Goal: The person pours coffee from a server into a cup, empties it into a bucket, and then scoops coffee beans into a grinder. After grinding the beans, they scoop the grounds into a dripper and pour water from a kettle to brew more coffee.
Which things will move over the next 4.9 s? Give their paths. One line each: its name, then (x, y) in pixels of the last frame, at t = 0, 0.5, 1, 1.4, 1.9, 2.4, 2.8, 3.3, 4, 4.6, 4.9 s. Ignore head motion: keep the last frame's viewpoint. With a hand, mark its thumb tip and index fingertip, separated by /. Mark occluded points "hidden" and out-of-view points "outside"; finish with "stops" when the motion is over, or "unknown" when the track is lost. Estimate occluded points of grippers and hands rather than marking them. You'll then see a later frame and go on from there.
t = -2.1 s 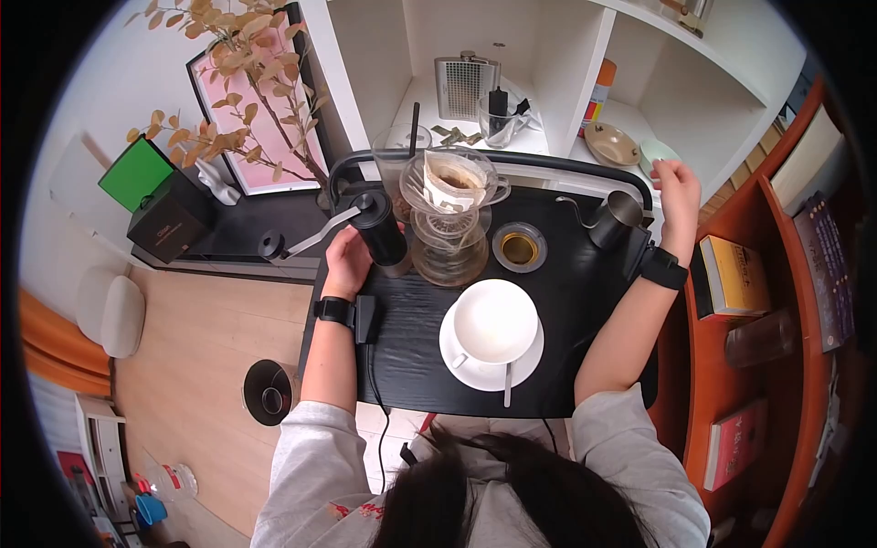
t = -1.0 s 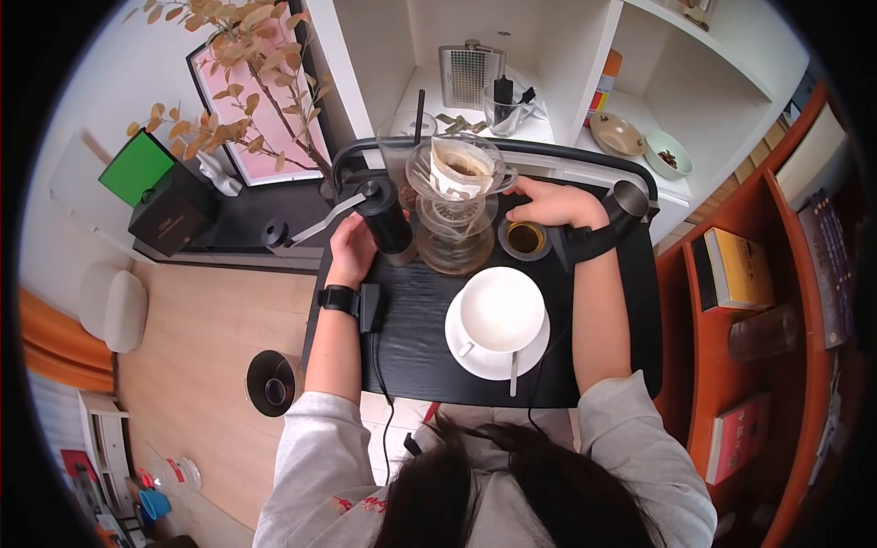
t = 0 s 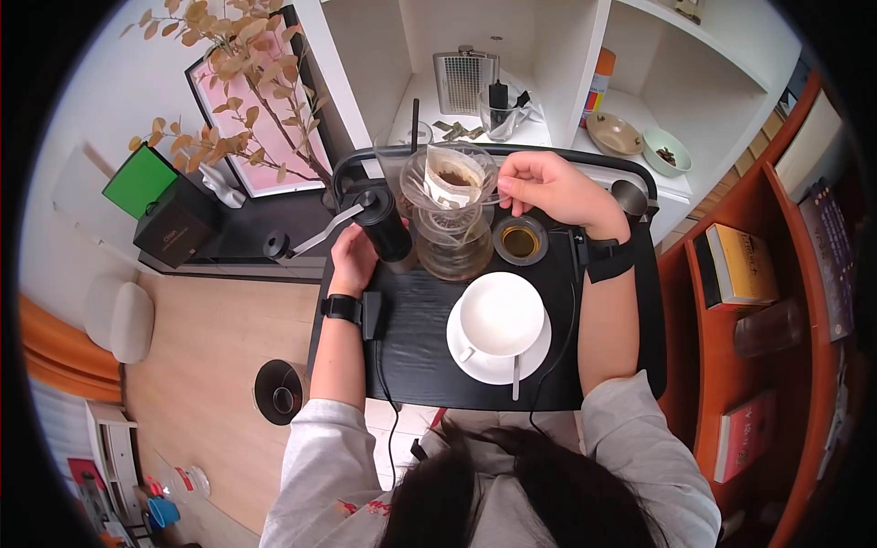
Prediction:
clear coffee dripper with paper filter: (451, 179) (479, 160) (536, 185) (530, 215) stops
black coffee grinder body: (386, 227) (386, 227) (386, 227) (386, 227) (386, 227) (386, 227) (387, 226) (378, 208) stops
grinder crank handle with lid: (325, 230) (325, 230) (325, 230) (325, 230) (325, 230) (325, 230) (324, 231) (336, 229) (342, 227) stops
right hand: (498, 184)/(500, 192) (530, 160)/(528, 174) (581, 181)/(582, 191) (567, 206)/(571, 213) (569, 206)/(564, 206) (609, 154)/(602, 149) (620, 160)/(612, 154) (615, 166)/(608, 165) (609, 175)/(603, 174) (657, 181)/(647, 177) (674, 177)/(663, 171)

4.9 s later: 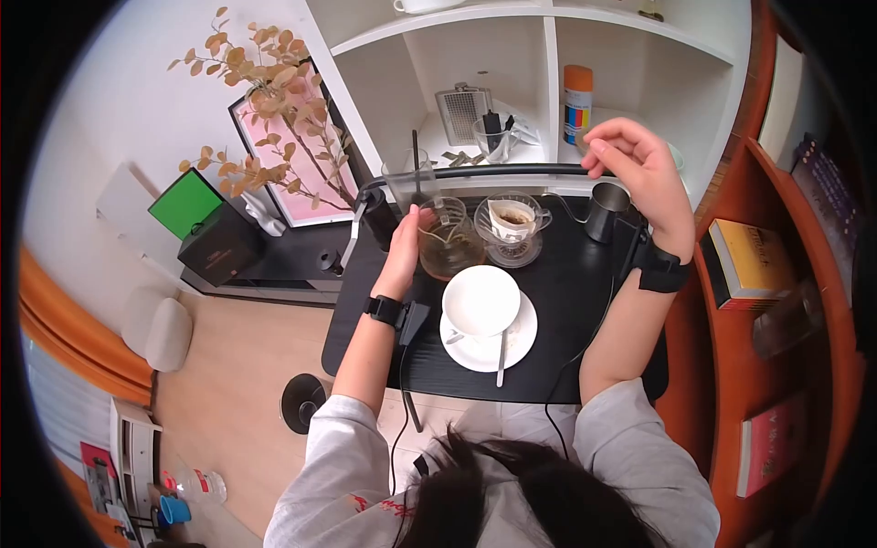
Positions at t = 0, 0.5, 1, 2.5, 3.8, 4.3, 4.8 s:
left hand: (412, 208)/(430, 209) (454, 264)/(434, 206) (449, 268)/(425, 210) (434, 259)/(436, 226) stops
right hand: (595, 144)/(587, 142) (611, 138)/(603, 135) (594, 138)/(586, 137) (582, 138)/(573, 137) unknown

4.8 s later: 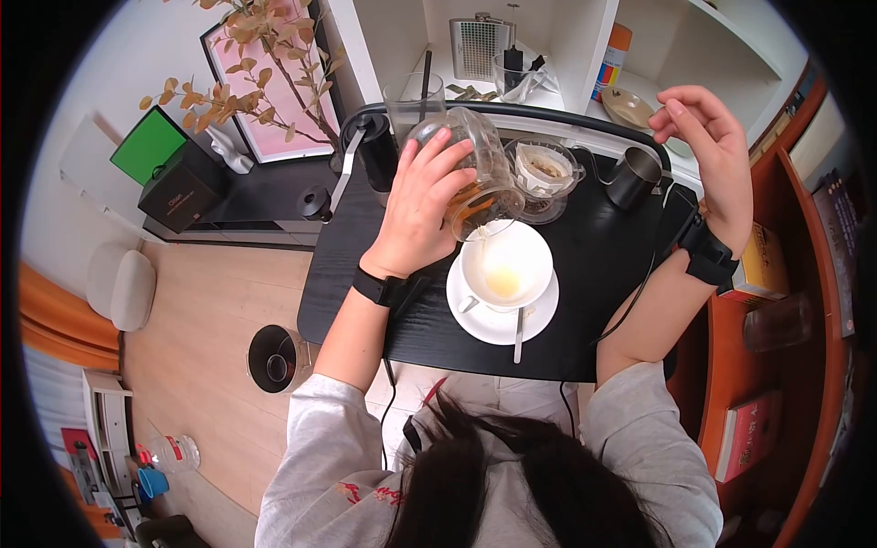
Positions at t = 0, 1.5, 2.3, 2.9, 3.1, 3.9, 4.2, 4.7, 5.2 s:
left hand: (457, 206)/(473, 172) (454, 207)/(475, 173) (459, 203)/(465, 160) (466, 206)/(459, 154) (467, 208)/(448, 144) (468, 213)/(436, 144) (470, 213)/(440, 145) (460, 208)/(440, 143) (436, 194)/(435, 139)

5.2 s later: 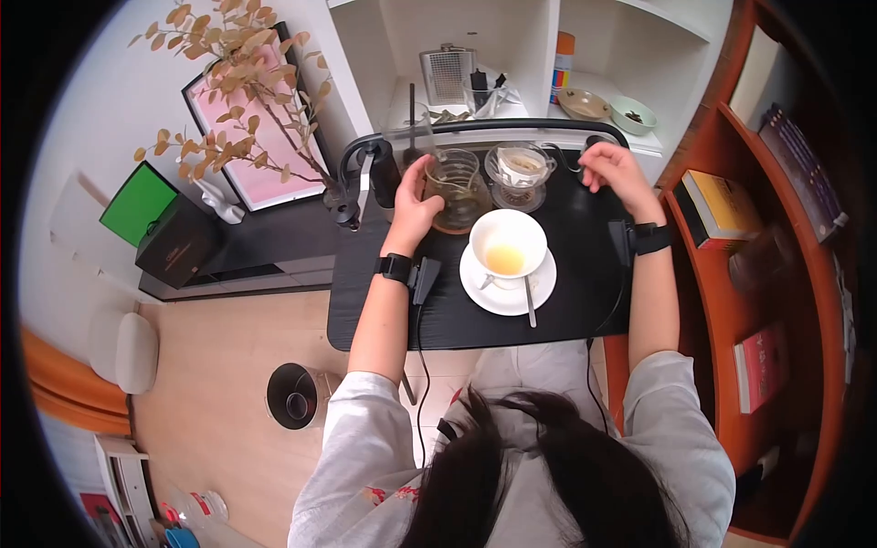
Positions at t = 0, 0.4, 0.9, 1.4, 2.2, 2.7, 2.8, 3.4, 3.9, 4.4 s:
white coffee cup: (507, 244) (507, 244) (507, 244) (506, 244) (510, 246) (483, 249) (467, 266) (259, 406) (223, 413) (213, 388)
left hand: (438, 201)/(430, 156) (435, 200)/(427, 158) (433, 208)/(419, 165) (479, 269)/(473, 282) (491, 271)/(498, 283) (454, 284)/(466, 294) (433, 301)/(446, 311) (248, 436)/(264, 440) (217, 417)/(222, 422) (223, 393)/(223, 394)
right hand: (586, 157)/(582, 162) (574, 175)/(569, 181) (577, 176)/(573, 181) (577, 177)/(575, 182) (577, 177)/(575, 182) (577, 176)/(573, 181) (577, 176)/(572, 180) (579, 176)/(573, 177) (584, 170)/(577, 171) (585, 170)/(578, 171)

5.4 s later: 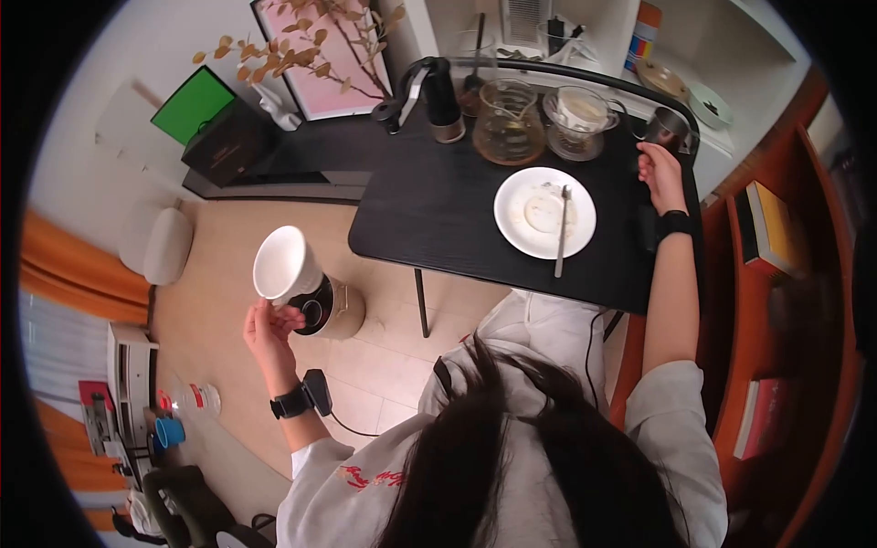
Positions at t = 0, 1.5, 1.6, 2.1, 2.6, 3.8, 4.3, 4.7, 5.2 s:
black coffee grinder body: (441, 101) (441, 101) (441, 101) (440, 97) (442, 100) (442, 102) (460, 103) (483, 134) (482, 138)
grinder crank handle with lid: (411, 90) (411, 90) (411, 90) (411, 91) (398, 104) (402, 114) (407, 121) (441, 141) (458, 147)
white coffee cup: (285, 264) (548, 185) stops
left hand: (261, 299)/(277, 300) (480, 180)/(484, 189) (454, 157)/(449, 156) (456, 101)/(437, 84) (460, 117)/(450, 99) (457, 120)/(447, 105) (468, 132)/(466, 103) (475, 147)/(479, 112) (499, 152)/(491, 119)

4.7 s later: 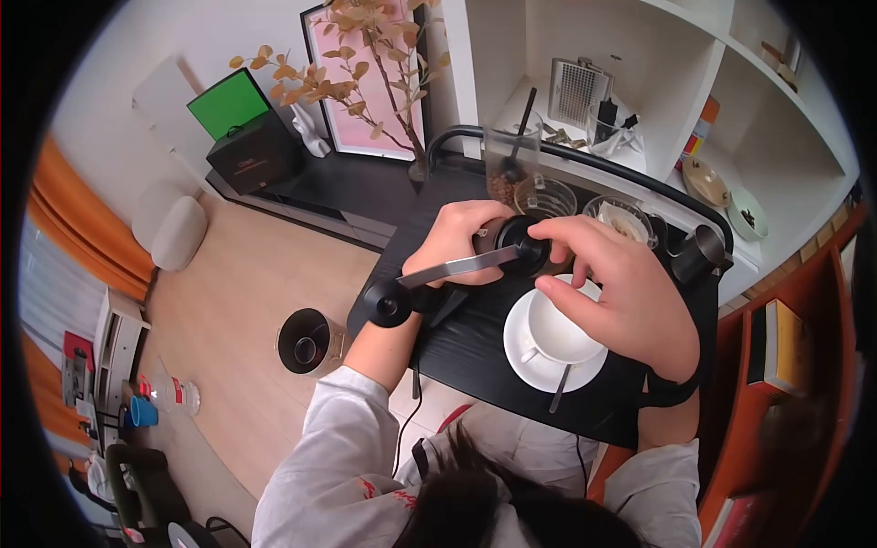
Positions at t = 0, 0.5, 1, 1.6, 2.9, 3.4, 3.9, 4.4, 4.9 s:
black coffee grinder body: (508, 247) (512, 253) (519, 241) (463, 201) (466, 190) (460, 179) (457, 177) (456, 182) (457, 193)
grinder crank handle with lid: (459, 267) (478, 287) (493, 265) (706, 158) (647, 347) stops
black long-handled scoop: (522, 129) (522, 129) (522, 129) (522, 129) (522, 129) (522, 125) (530, 135) (547, 116) (579, 144)
left hand: (497, 262)/(509, 222) (522, 275)/(521, 235) (510, 261)/(513, 221) (476, 219)/(472, 187) (481, 212)/(470, 191) (478, 203)/(469, 180) (477, 201)/(467, 179) (477, 198)/(466, 175) (481, 194)/(460, 165)
right hand: (549, 287)/(544, 241) (543, 285)/(546, 263) (567, 274)/(576, 250) (730, 210)/(739, 218) (670, 268)/(692, 264) (520, 100)/(539, 84) (537, 96)/(540, 100) (577, 81)/(571, 86) (658, 114)/(641, 112)

